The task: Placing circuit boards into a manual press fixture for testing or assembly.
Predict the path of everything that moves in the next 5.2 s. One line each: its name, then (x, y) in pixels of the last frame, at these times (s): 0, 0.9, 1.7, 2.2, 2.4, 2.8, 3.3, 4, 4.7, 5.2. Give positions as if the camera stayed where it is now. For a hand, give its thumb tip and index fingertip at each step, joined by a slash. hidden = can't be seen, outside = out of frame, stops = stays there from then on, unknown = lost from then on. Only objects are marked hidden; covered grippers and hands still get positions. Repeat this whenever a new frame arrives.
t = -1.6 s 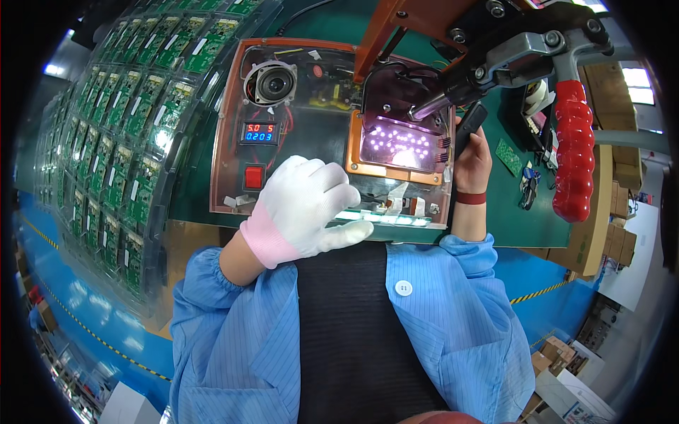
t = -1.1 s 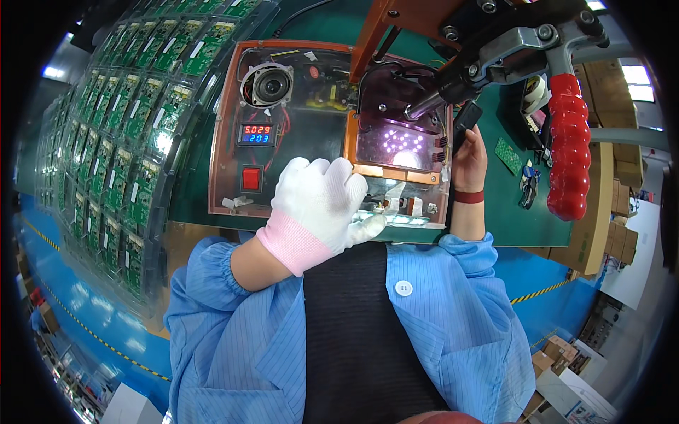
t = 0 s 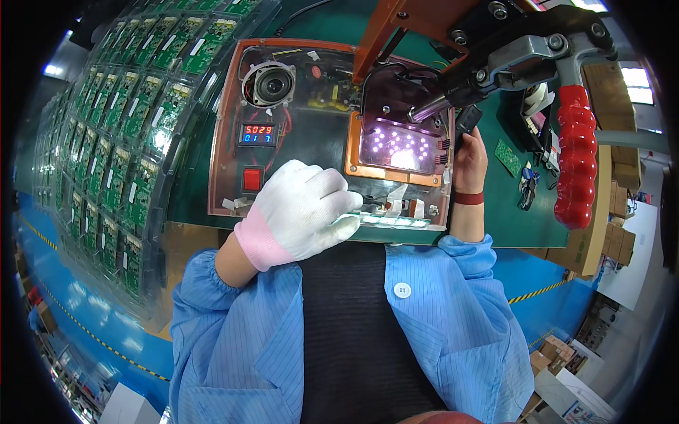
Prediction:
black remote control: (467, 123) (470, 121) (424, 213) (419, 208) (418, 207) (420, 206) (427, 207) stops
right hand: (464, 139)/(460, 116) (463, 136)/(464, 117) (413, 235)/(418, 212) (407, 230)/(415, 205) (405, 228)/(413, 203) (407, 228)/(415, 203) (417, 233)/(419, 207) (415, 233)/(418, 209) unknown

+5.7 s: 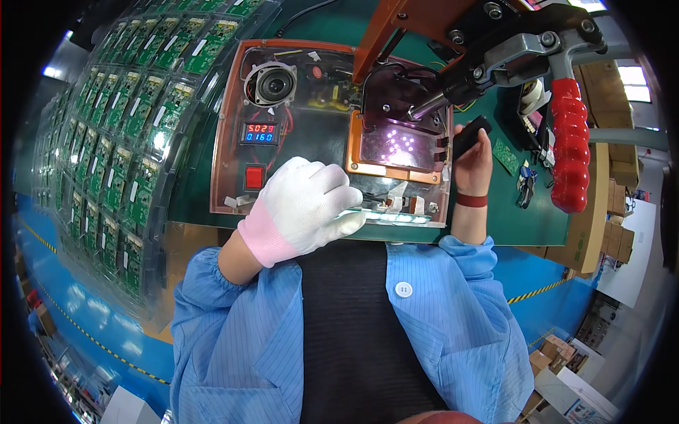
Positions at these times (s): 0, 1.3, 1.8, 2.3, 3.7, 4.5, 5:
black remote control: (468, 137) (462, 137) (463, 128) (460, 129) (465, 132) (485, 137) (584, 260)
red-handled toggle press lever: (570, 145) (570, 145) (570, 145) (570, 145) (570, 145) (570, 145) (580, 158)
right hand: (486, 131)/(472, 121) (476, 133)/(463, 126) (466, 135)/(461, 122) (464, 136)/(459, 122) (464, 135)/(458, 119) (479, 133)/(475, 122) (573, 167)/(618, 160)

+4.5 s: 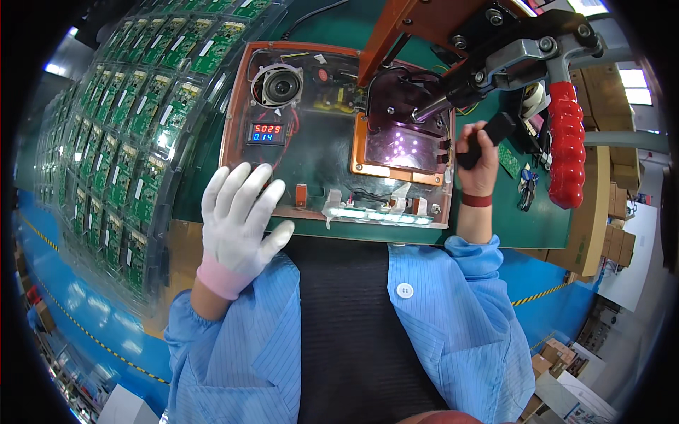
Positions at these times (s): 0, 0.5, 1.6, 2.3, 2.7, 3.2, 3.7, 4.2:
black remote control: (486, 139) (578, 247) hidden hidden hidden hidden hidden hidden
green circuit board: (403, 147) (403, 147) (111, 224) (58, 212) (54, 206) hidden hidden hidden
green circuit board: hidden hidden hidden hidden hidden (50, 213) (58, 202) (349, 226)
left hand: (292, 223)/(285, 185) (292, 213)/(282, 171) (81, 284)/(74, 265) (54, 223)/(50, 215) (56, 222)/(52, 216) (53, 224)/(49, 217) (49, 199)/(47, 190) (273, 217)/(309, 190)
right hand: (480, 135)/(476, 125) (565, 161)/(607, 154) unknown

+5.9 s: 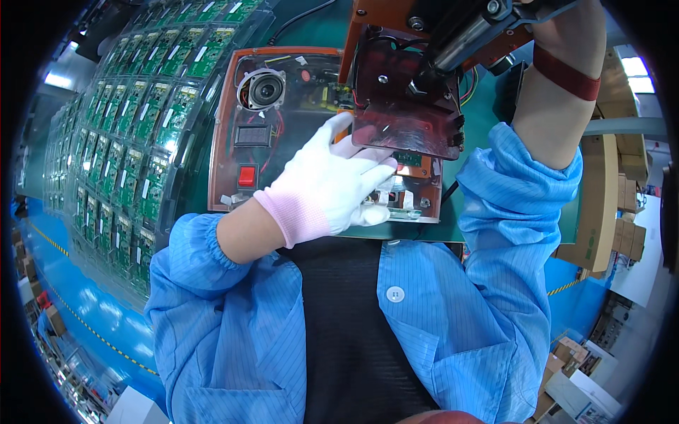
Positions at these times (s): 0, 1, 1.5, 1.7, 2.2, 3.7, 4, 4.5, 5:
black remote control: hidden hidden (480, 176) (439, 183) (454, 172) (466, 127) (466, 127) (465, 127) (458, 129)
green circuit board: (397, 152) (381, 141) stops
left hand: (384, 207)/(386, 160) (276, 219)/(268, 190) (241, 218)/(234, 204) (246, 214)/(242, 204) (323, 207)/(320, 194) (328, 195)/(328, 182) stops

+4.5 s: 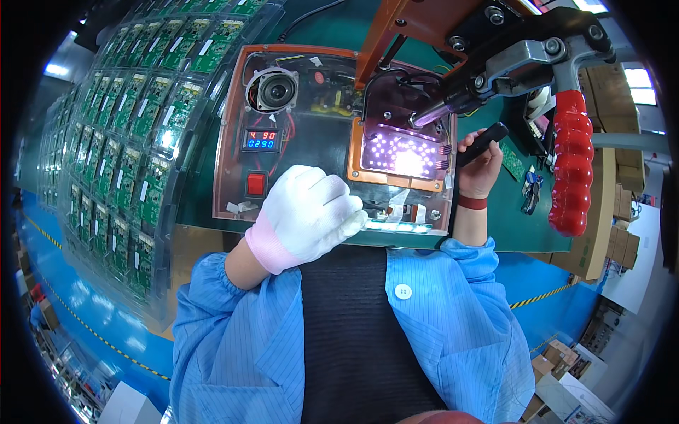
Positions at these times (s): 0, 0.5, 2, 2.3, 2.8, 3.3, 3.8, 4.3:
black remote control: (482, 143) (474, 144) (463, 215) (462, 195) (475, 145) (471, 145) (470, 146) (477, 162)
right hand: (493, 143)/(479, 133) (484, 143)/(470, 136) (461, 235)/(449, 185) (435, 228)/(451, 178) (476, 152)/(472, 131) (481, 152)/(468, 142) (479, 153)/(469, 144) (483, 161)/(470, 150)

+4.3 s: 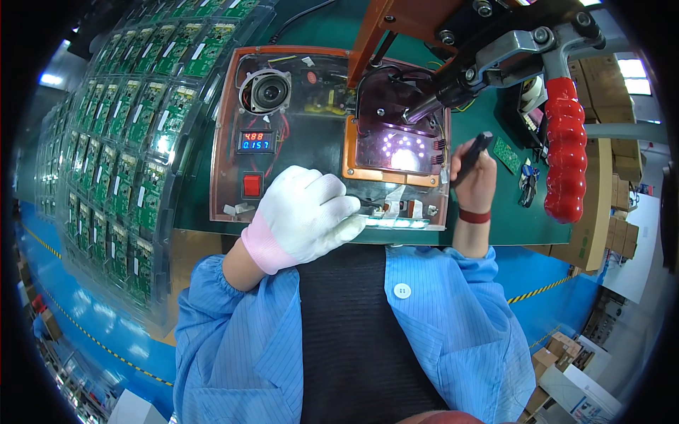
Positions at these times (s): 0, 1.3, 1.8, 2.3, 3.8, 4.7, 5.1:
black remote control: (471, 156) (463, 125) (461, 125) (462, 124) (420, 211) (414, 208) (412, 206)
left hand: (353, 217)/(352, 204) (377, 222)/(344, 200) (363, 225)/(342, 201) (345, 222)/(349, 202) (342, 222)/(347, 206) unknown
right hand: (478, 154)/(464, 144) (467, 142)/(462, 122) (461, 141)/(458, 119) (462, 140)/(458, 118) (406, 230)/(413, 207) unknown

